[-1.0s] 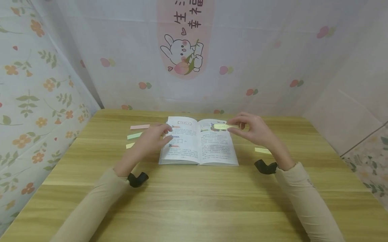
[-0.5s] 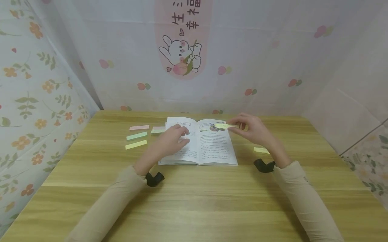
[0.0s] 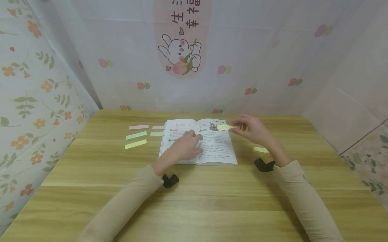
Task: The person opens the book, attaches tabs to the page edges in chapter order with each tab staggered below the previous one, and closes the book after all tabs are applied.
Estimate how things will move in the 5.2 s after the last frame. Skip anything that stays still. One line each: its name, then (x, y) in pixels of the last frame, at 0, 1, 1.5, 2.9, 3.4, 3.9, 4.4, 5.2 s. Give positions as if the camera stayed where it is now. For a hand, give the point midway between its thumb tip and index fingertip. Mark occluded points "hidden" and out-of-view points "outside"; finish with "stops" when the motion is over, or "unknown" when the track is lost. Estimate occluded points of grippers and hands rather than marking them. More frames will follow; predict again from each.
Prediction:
yellow sticky tab: (226, 127) (231, 134) (234, 138) (234, 142) (233, 142) hidden hidden hidden
left hand: (204, 145) (217, 149) (222, 150) (230, 150) stops
right hand: (233, 128) (238, 135) (239, 139) (241, 142) (236, 142) (232, 142) (232, 143) (230, 137)

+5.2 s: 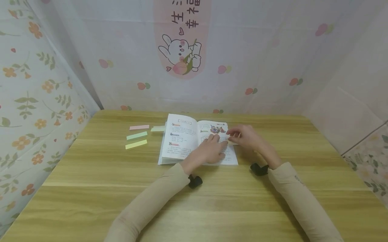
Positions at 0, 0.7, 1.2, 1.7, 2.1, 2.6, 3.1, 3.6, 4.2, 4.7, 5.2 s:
yellow sticky tab: hidden hidden (236, 143) (236, 143) (236, 143) (236, 143) (234, 144) (231, 145) (231, 142) (237, 130) (233, 121)
left hand: (228, 149) (222, 146) (212, 147) (200, 148) (192, 151) (184, 154) (184, 155) (184, 156) (184, 154) (183, 153) (184, 149)
right hand: (231, 137) (229, 135) (228, 142) (228, 150) (231, 156) (233, 162) (230, 160) (225, 162) (227, 157) (228, 150) (225, 142)

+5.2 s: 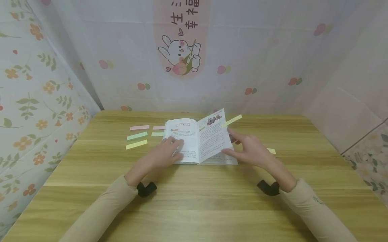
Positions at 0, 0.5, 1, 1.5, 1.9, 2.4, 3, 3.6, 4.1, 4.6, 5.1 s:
yellow sticky tab: (232, 120) (220, 112) (211, 110) (204, 107) (200, 109) (194, 109) (176, 113) (162, 124) (156, 138) (155, 142) (155, 142)
left hand: (184, 148) (189, 141) (201, 132) (206, 125) (203, 125) (195, 125) (182, 130) (170, 143) (165, 152) (165, 154) (180, 152)
right hand: (225, 141) (218, 138) (211, 136) (206, 136) (202, 136) (201, 138) (198, 141) (196, 144) (195, 146) stops

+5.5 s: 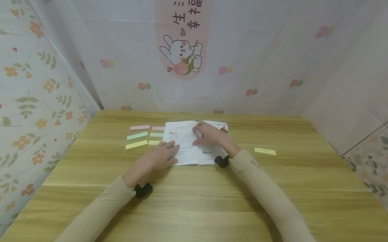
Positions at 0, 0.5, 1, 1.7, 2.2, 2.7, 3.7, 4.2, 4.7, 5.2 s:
right hand: (194, 137) (194, 131) (195, 137) (196, 149) (198, 158) (198, 156) (218, 147) (234, 145) (248, 146) (259, 150)

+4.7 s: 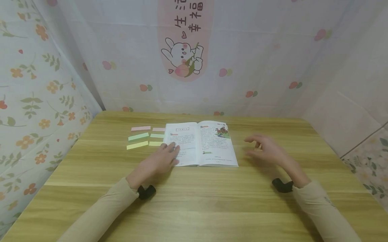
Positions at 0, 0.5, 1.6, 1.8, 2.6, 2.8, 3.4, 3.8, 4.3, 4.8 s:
yellow sticky tab pad: (264, 152) (263, 151) (261, 150) (261, 147) (253, 138) (251, 137) (234, 133) (227, 133) (221, 135) (220, 135)
left hand: (180, 154) (180, 154) (181, 154) (180, 153) (183, 146) (188, 142) (206, 134) (214, 133) (220, 136) (219, 137)
right hand: (248, 147) (259, 151) (264, 153) (263, 150) (257, 140) (255, 140) (239, 136) (232, 136) (226, 137) (226, 138)

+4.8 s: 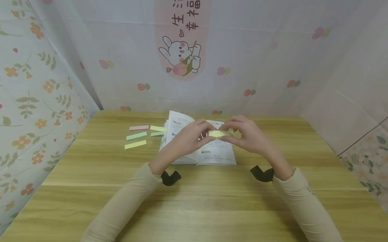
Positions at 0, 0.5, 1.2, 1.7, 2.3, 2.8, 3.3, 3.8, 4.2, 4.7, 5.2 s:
yellow sticky tab pad: (218, 134) (215, 133) (200, 135) (187, 136) (172, 138) (160, 142) (148, 144) (138, 148) (136, 151) stops
left hand: (217, 136) (214, 136) (200, 137) (184, 138) (168, 143) (156, 145) (144, 147) (133, 150) (132, 154) (131, 157) (130, 159)

